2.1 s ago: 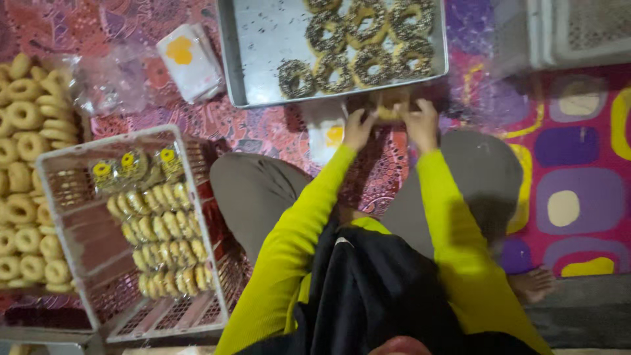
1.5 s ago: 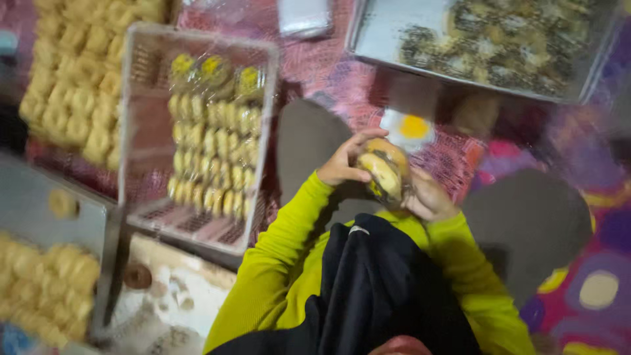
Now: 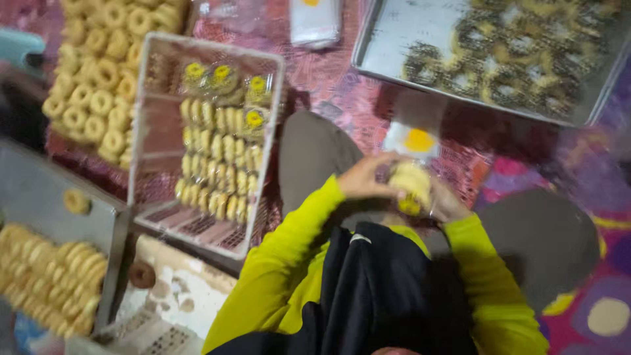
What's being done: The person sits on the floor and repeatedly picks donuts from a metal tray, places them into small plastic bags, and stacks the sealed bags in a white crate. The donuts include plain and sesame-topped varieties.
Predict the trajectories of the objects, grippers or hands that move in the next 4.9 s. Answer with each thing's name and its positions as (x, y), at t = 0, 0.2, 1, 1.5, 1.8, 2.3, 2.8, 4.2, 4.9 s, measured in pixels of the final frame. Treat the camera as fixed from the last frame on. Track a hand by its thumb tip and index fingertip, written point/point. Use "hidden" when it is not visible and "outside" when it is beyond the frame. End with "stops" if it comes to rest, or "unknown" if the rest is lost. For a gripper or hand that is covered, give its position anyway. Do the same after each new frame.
bunch of bagged donuts: (410, 187) (284, 168) (227, 114) stops
stack of plastic bags with yellow logo: (415, 136) (415, 136) (415, 136) (416, 138) (415, 133) (415, 118) (415, 137) stops
chocolate sprinkle donut: (528, 33) (528, 33) (528, 33) (528, 33) (528, 33) (528, 33) (528, 33) (450, 151) (445, 194)
clear plastic bag with yellow logo: hidden hidden hidden hidden hidden hidden hidden (418, 123) (455, 218)
left hand: (402, 191)/(405, 149) (275, 174)/(262, 142) (337, 182)/(333, 172) (401, 127)/(390, 119) (404, 136)/(394, 126) (404, 130)/(390, 109) (400, 135)/(401, 100) (402, 115)/(423, 106) (442, 183)/(433, 144)
right hand: (429, 166)/(413, 162) (451, 160)/(455, 157) (391, 223)/(391, 208) (434, 130)/(440, 130) (427, 133)/(439, 131) (411, 160)/(427, 135) (405, 122)/(408, 115) (433, 178)/(530, 142) (460, 177)/(456, 169)

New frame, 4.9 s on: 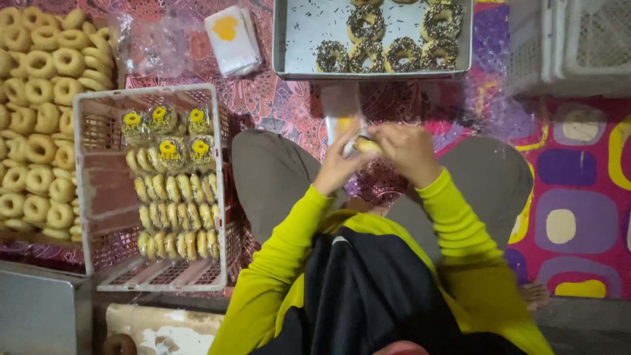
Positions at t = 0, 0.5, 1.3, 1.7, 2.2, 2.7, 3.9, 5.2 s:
chocolate sprinkle donut: (366, 145) (363, 214) (269, 176) (393, 118) (384, 103) (384, 103) (384, 103) hidden
chocolate sprinkle donut: (332, 57) (332, 57) (332, 57) (332, 57) (332, 57) (338, 68) (367, 177) (383, 105)
clear plastic bag with yellow logo: (362, 144) (359, 211) (265, 172) (392, 117) (384, 103) (384, 103) (384, 103) hidden
clear plastic bag with yellow logo: hidden hidden hidden hidden (346, 129) (286, 108) (365, 177) (383, 104)
left hand: (368, 144)/(351, 115) (365, 199)/(378, 192) (270, 198)/(267, 193) (344, 142)/(329, 109) (337, 128)/(322, 108) (271, 105)/(290, 95) (359, 156)/(366, 149) (328, 140)/(317, 123)
right hand: (379, 134)/(374, 128) (403, 152)/(399, 135) (298, 187)/(300, 182) (390, 116)/(401, 110) (354, 115)/(355, 98) (357, 83)/(328, 38) (373, 155)/(365, 133) (386, 113)/(399, 112)

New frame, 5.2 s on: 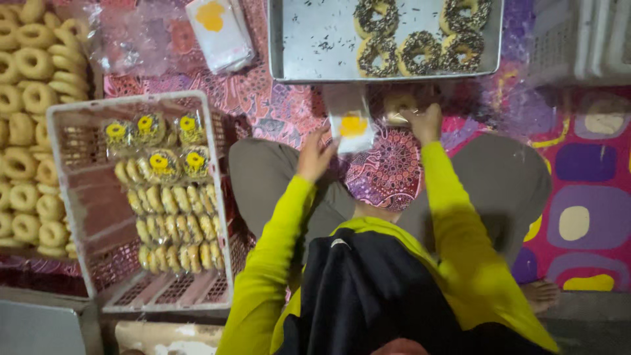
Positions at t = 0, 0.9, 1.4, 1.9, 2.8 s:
chocolate sprinkle donut: (399, 106) hidden hidden (424, 143) (424, 143)
chocolate sprinkle donut: (376, 17) (376, 17) (374, 150) (367, 138) (388, 226)
clear plastic bag with yellow logo: (399, 106) hidden hidden (424, 143) (424, 143)
clear plastic bag with yellow logo: hidden (292, 124) (332, 117) (369, 140) (384, 223)
left hand: (340, 148)/(327, 128) (279, 120)/(298, 113) (296, 114)/(314, 98) (376, 131)/(383, 123) (366, 207)/(389, 194)
right hand: (402, 113)/(416, 112) (360, 83)/(376, 52) (376, 159)/(437, 83) (404, 167)/(428, 142) (378, 225)/(375, 216)

